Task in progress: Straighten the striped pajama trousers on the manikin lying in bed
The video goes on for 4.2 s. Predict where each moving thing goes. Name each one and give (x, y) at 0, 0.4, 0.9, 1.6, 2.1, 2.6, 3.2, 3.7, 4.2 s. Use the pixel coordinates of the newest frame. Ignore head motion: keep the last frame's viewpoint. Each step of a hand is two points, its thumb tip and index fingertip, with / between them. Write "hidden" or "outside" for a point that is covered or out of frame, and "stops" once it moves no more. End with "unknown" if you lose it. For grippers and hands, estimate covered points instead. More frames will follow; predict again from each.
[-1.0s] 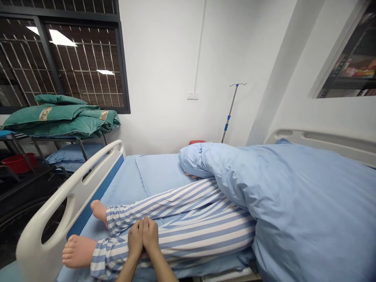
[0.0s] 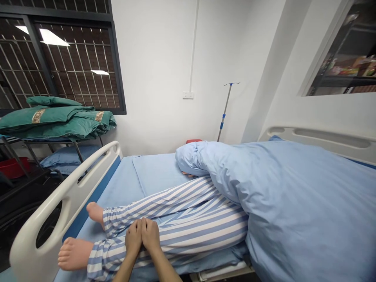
blue and white striped pajama trousers: (175, 230) (176, 227) (178, 229) (179, 227) (180, 229) (179, 227) (180, 226) (182, 226) (182, 224)
left hand: (141, 221)/(143, 226) (144, 214)/(146, 221) (144, 225)/(144, 224) (147, 226)/(147, 224) (148, 213)/(151, 219) (153, 218)/(155, 223) (156, 220)/(158, 226) (160, 206)/(161, 216) (164, 218)/(167, 222)
right hand: (145, 218)/(141, 228) (149, 213)/(143, 223) (150, 214)/(145, 225) (151, 218)/(148, 229) (155, 214)/(152, 225) (155, 214)/(153, 224) (160, 216)/(159, 228) (165, 213)/(162, 223) (164, 213)/(164, 210)

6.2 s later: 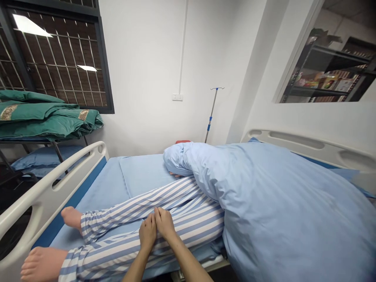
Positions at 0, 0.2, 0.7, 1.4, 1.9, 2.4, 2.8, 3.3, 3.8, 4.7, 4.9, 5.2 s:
left hand: (153, 221)/(155, 218) (153, 222)/(155, 217) (157, 207)/(160, 215) (162, 217)/(164, 218) (163, 219)/(165, 217) (165, 207)/(168, 215) (169, 218)/(170, 219) (169, 216)/(170, 219) (170, 216)/(170, 219) stops
right hand: (157, 209)/(155, 219) (159, 214)/(156, 223) (165, 209)/(163, 220) (166, 208)/(166, 218) (168, 210)/(166, 220) (171, 210)/(168, 220) (172, 210)/(171, 219) (172, 203)/(173, 215) (174, 209)/(172, 219) (173, 207)/(174, 218) (173, 204)/(175, 215) (177, 207)/(178, 218)

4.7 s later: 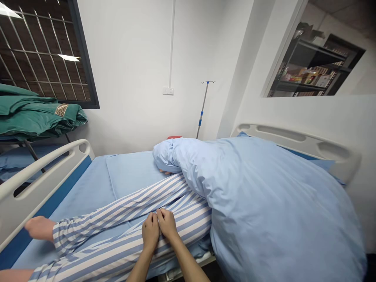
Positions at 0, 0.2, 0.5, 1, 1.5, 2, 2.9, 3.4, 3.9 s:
left hand: (155, 213)/(158, 221) (155, 214)/(157, 222) (156, 215)/(158, 222) (162, 206)/(163, 214) (165, 211)/(167, 217) (165, 212)/(168, 217) (172, 205)/(175, 213) stops
right hand: (159, 208)/(159, 220) (158, 205)/(160, 217) (163, 208)/(163, 220) (164, 209)/(160, 217) (160, 214)/(158, 222) (169, 207)/(165, 216) (176, 200)/(177, 211) (174, 198)/(176, 209) (176, 204)/(176, 199)

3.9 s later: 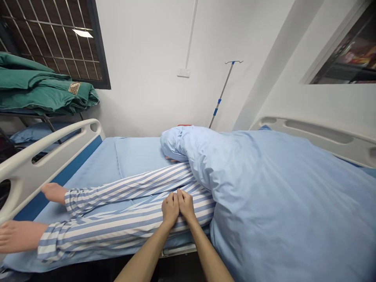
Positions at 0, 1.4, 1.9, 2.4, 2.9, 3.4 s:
left hand: (175, 194)/(177, 200) (181, 195)/(183, 201) (187, 189)/(189, 198) unknown
right hand: (177, 191)/(178, 186) (184, 187)/(186, 197) (190, 184)/(190, 194) (191, 185)/(190, 193) (194, 180)/(196, 190) (198, 184)/(197, 192)

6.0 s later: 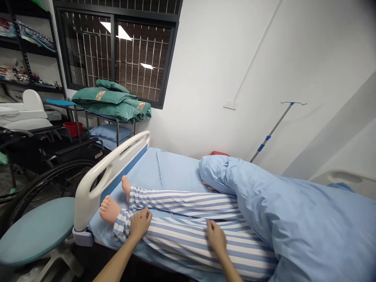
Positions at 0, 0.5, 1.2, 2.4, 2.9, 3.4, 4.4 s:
blue and white striped pajama trousers: (191, 230) (186, 228) (183, 226) (191, 226) (193, 228) (194, 227) (196, 226)
right hand: (208, 221)/(207, 230) (146, 209)/(144, 219) (149, 205)/(147, 215) (157, 203)/(156, 212) (165, 210)/(162, 219) (169, 205)/(166, 215) (168, 206)/(168, 203)

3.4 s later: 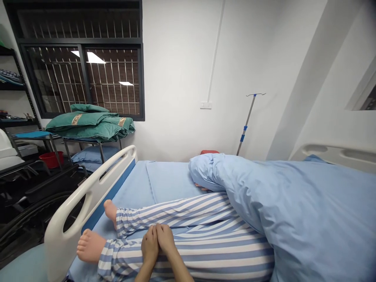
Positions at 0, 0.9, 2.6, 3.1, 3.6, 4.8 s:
blue and white striped pajama trousers: (188, 239) (189, 238) (192, 240) (190, 242) (190, 242) (196, 243)
left hand: (154, 231)/(157, 229) (164, 228)/(168, 233) (178, 220)/(181, 230) unknown
right hand: (157, 222)/(156, 234) (155, 224)/(156, 220) unknown

